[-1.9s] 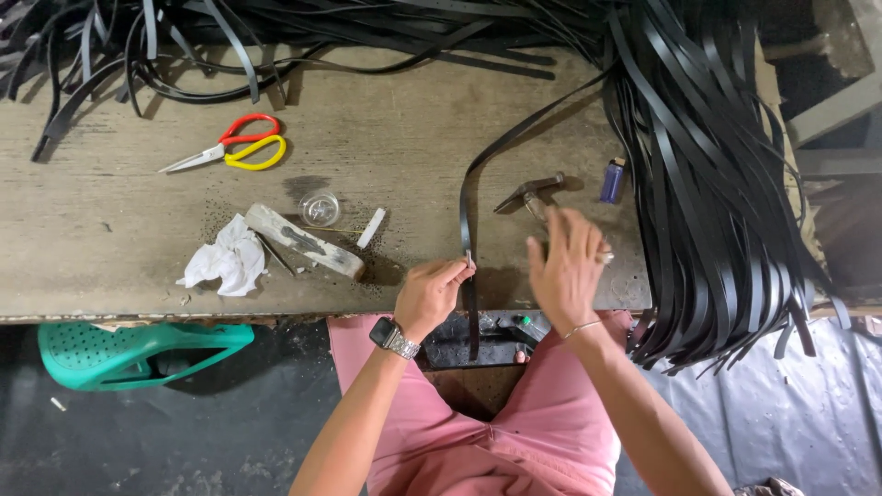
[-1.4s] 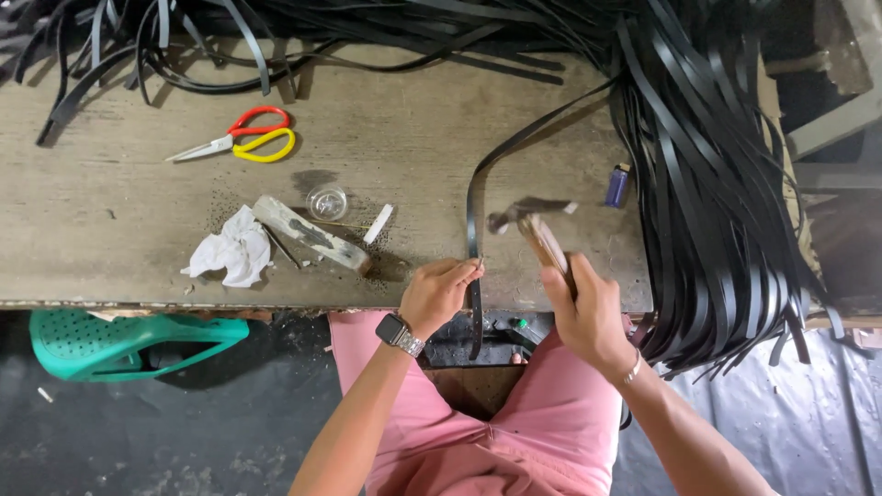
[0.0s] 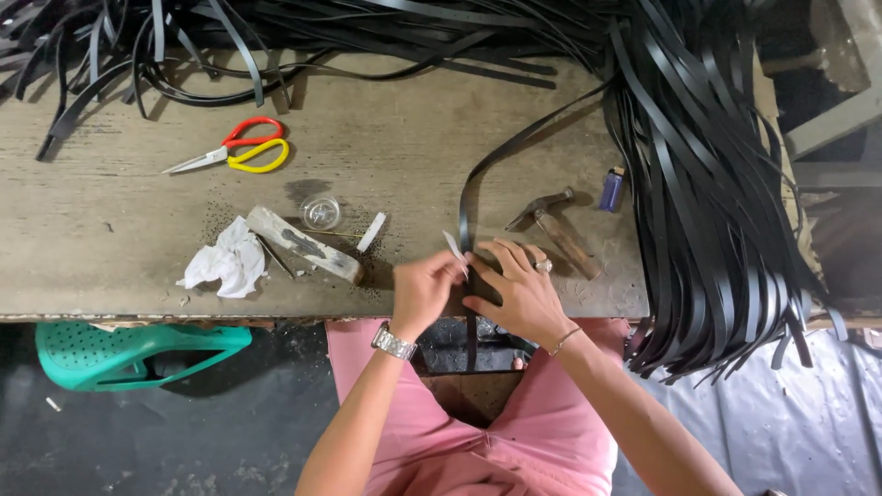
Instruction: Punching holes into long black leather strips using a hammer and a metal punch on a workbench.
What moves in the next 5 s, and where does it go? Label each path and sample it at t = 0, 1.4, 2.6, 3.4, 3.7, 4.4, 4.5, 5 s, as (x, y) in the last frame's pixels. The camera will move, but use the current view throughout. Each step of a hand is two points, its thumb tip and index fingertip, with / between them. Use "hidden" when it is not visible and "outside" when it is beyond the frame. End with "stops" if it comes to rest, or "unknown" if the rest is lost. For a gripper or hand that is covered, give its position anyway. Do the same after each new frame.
wooden-handled hammer: (554, 229) (547, 223) (545, 228) (548, 233) (548, 233) (545, 229) (545, 227) (538, 247)
long black leather strip: (507, 145) (512, 144) (507, 148) (517, 157) stops
left hand: (462, 261)/(466, 272) (468, 264)/(471, 262) (472, 265)/(472, 263) (457, 253)/(460, 255) (460, 255)/(463, 255) (467, 266)/(468, 263) stops
right hand: (464, 299)/(470, 259) (547, 247)/(564, 226) (546, 247)/(557, 227) (465, 299)/(468, 266) (466, 299)/(469, 266) (542, 246)/(562, 236) (537, 241)/(557, 239) (536, 272)/(538, 268)

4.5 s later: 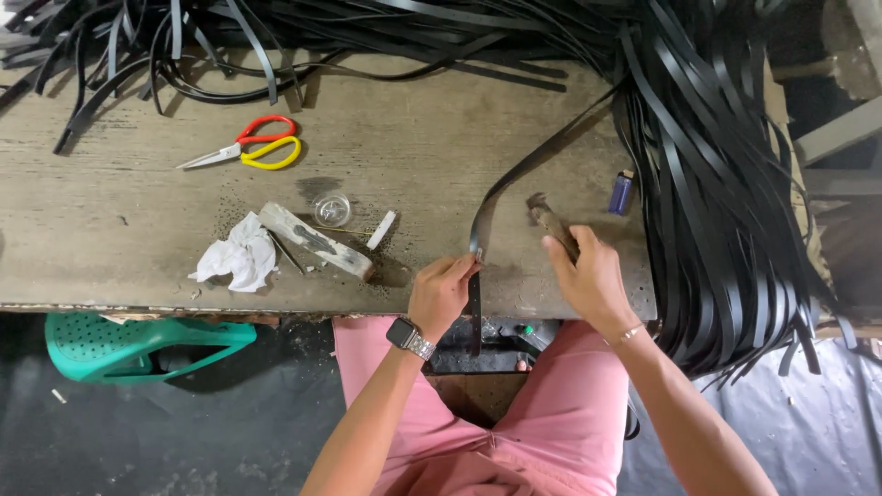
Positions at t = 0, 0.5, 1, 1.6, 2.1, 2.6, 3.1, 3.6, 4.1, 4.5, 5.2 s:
wooden-handled hammer: (555, 229) (551, 246) (553, 230) (560, 236) (560, 236) (560, 236) (559, 230) (525, 220) (563, 219) (566, 231) (566, 231)
thin metal punch: (477, 258) (479, 257) (478, 259) (453, 233) (463, 232) (469, 235) (474, 240) (476, 241) (477, 241) (472, 243) (464, 333)
left hand: (474, 267)/(475, 261) (478, 265)/(479, 262) (475, 264)/(477, 263) (455, 238)/(462, 240) (466, 238)/(472, 239) (468, 242)/(475, 244) (464, 251)/(475, 249) (473, 250)/(477, 253) (477, 250)/(478, 250) (475, 250)/(477, 253) (466, 334)/(470, 334)
right hand: (547, 242)/(567, 241) (548, 272)/(549, 268) (552, 244)/(566, 226) (472, 286)/(480, 257) (474, 286)/(482, 261) (478, 287)/(479, 255) (552, 247)/(572, 245) (525, 247)/(538, 236) (560, 234)/(574, 216) (469, 279)/(479, 241) (484, 272)/(480, 253)

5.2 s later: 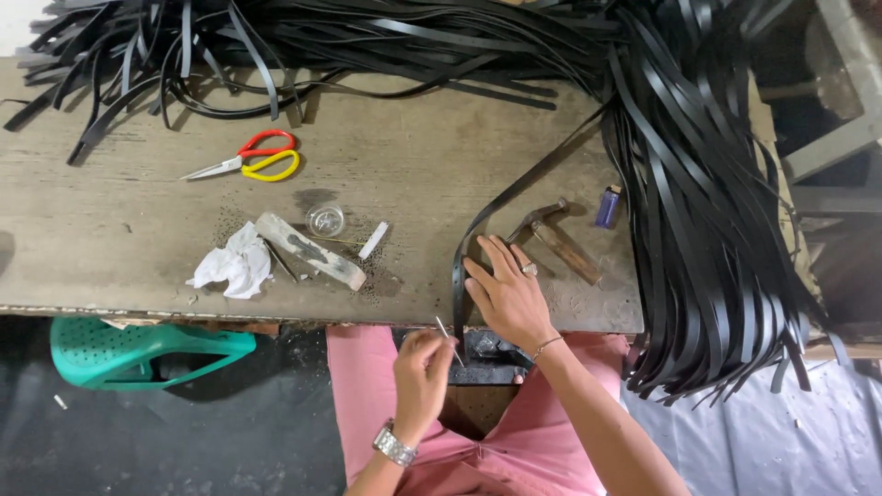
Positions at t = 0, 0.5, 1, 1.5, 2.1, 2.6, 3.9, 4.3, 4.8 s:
thin metal punch: (449, 340) (459, 353) (409, 338) (414, 347) (467, 378) (467, 284) (459, 286) stops
long black leather strip: (521, 185) (517, 182) (494, 199) (505, 194) (531, 191) (561, 191) (579, 135) outside outside
left hand: (452, 342)/(456, 342) (459, 354)/(465, 354) (408, 338)/(421, 339) (414, 344)/(425, 351) (471, 371)/(476, 383) (460, 287)/(456, 286) (466, 225)/(475, 241) outside (493, 152)/(509, 147)
right hand: (469, 281)/(466, 262) (461, 285)/(462, 254) (417, 346)/(390, 312) (417, 347)/(402, 329) (496, 305)/(479, 289) (538, 334)/(510, 311) (649, 263)/(628, 269) (612, 64)/(613, 76) (535, 138)/(529, 119)

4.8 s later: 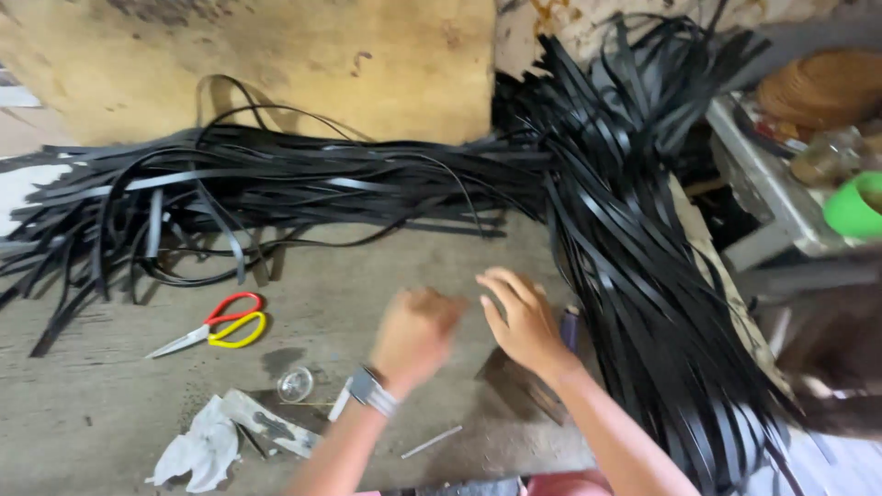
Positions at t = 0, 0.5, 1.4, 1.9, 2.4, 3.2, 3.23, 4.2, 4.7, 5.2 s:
thin metal punch: (431, 442) (431, 442) (431, 442) (433, 442) (489, 435) outside outside (420, 426) (411, 426) (412, 427)
long black leather strip: hidden hidden (544, 311) (427, 297) (422, 303) (421, 312) (420, 311) (418, 280) (411, 285) (419, 268)
left hand: (448, 320)/(462, 313) (609, 473)/(614, 470) (547, 495)/outside (443, 476)/outside (460, 465)/(447, 485) outside/(403, 490) outside/(404, 490) (416, 415)/(421, 409) (404, 416)/(409, 409) (409, 418)/(413, 411)
right hand: (486, 300)/(477, 282) (688, 451)/(700, 433) (542, 320)/(537, 335) (456, 429)/(445, 413) (507, 458)/(517, 456) (441, 484)/(420, 444) (443, 486)/(423, 441) (440, 462)/(441, 410) (441, 465)/(435, 418) (433, 462)/(434, 409)

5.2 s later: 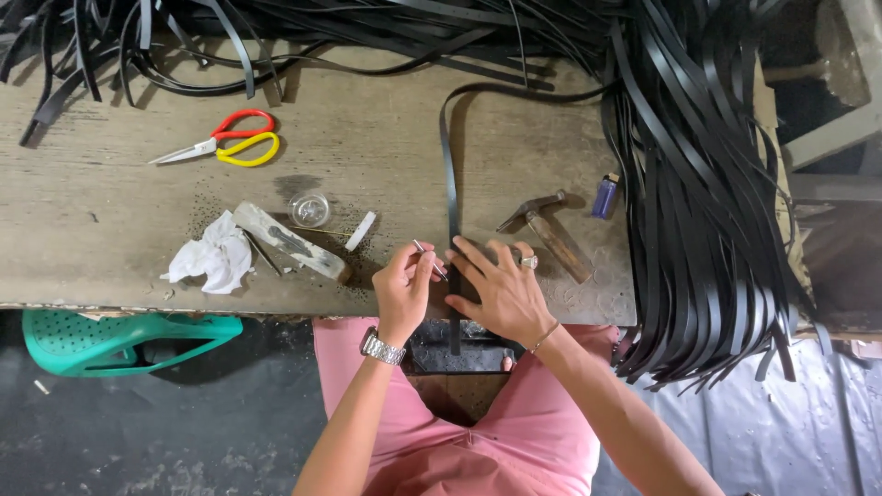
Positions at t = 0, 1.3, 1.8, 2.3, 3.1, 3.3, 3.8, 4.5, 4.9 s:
wooden-handled hammer: (549, 236) (549, 236) (549, 236) (539, 227) (509, 272) (499, 272) (548, 243) stops
thin metal punch: (430, 259) (441, 258) (446, 260) (458, 264) (455, 268) (457, 268) (452, 260) (439, 250) (440, 249)
left hand: (427, 253)/(430, 248) (441, 254)/(445, 255) (452, 263)/(451, 266) (465, 267)/(459, 270) (464, 270)/(457, 273) (462, 270)/(458, 272) (462, 266)/(458, 268) (444, 250)/(447, 252) (448, 252)/(449, 254)
right hand: (446, 299)/(452, 251) (444, 300)/(456, 250) (445, 302)/(454, 250) (542, 247)/(558, 229) (498, 295)/(514, 299) (496, 296)/(514, 288) (488, 272)/(487, 248) (449, 301)/(454, 264) (451, 301)/(456, 264)

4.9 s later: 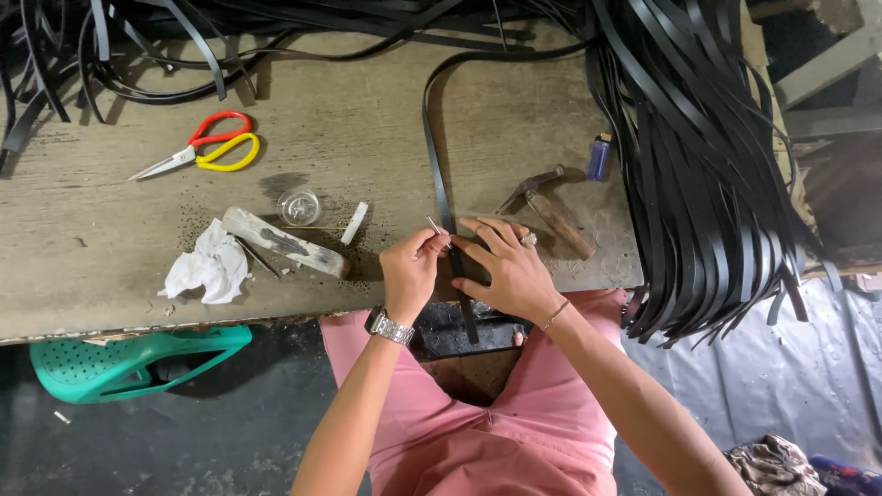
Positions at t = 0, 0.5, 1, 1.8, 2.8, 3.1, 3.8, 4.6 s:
wooden-handled hammer: (549, 212) (549, 212) (544, 210) (490, 241) (537, 198) stops
thin metal punch: (438, 231) (447, 232) (456, 240) (459, 245) (426, 227) (433, 228) (439, 229) (447, 235)
left hand: (446, 234)/(448, 235) (455, 240)/(455, 242) (458, 244)/(460, 247) (458, 246)/(458, 250) (429, 228)/(434, 232) (435, 230)/(440, 233) (446, 235)/(449, 238) (454, 242)/(453, 243)
right hand: (455, 283)/(456, 245) (456, 280)/(460, 240) (540, 229)/(559, 220) (499, 263)/(511, 253) (456, 278)/(458, 248) (453, 282)/(459, 248) (456, 281)/(462, 248) (508, 233)/(525, 193)

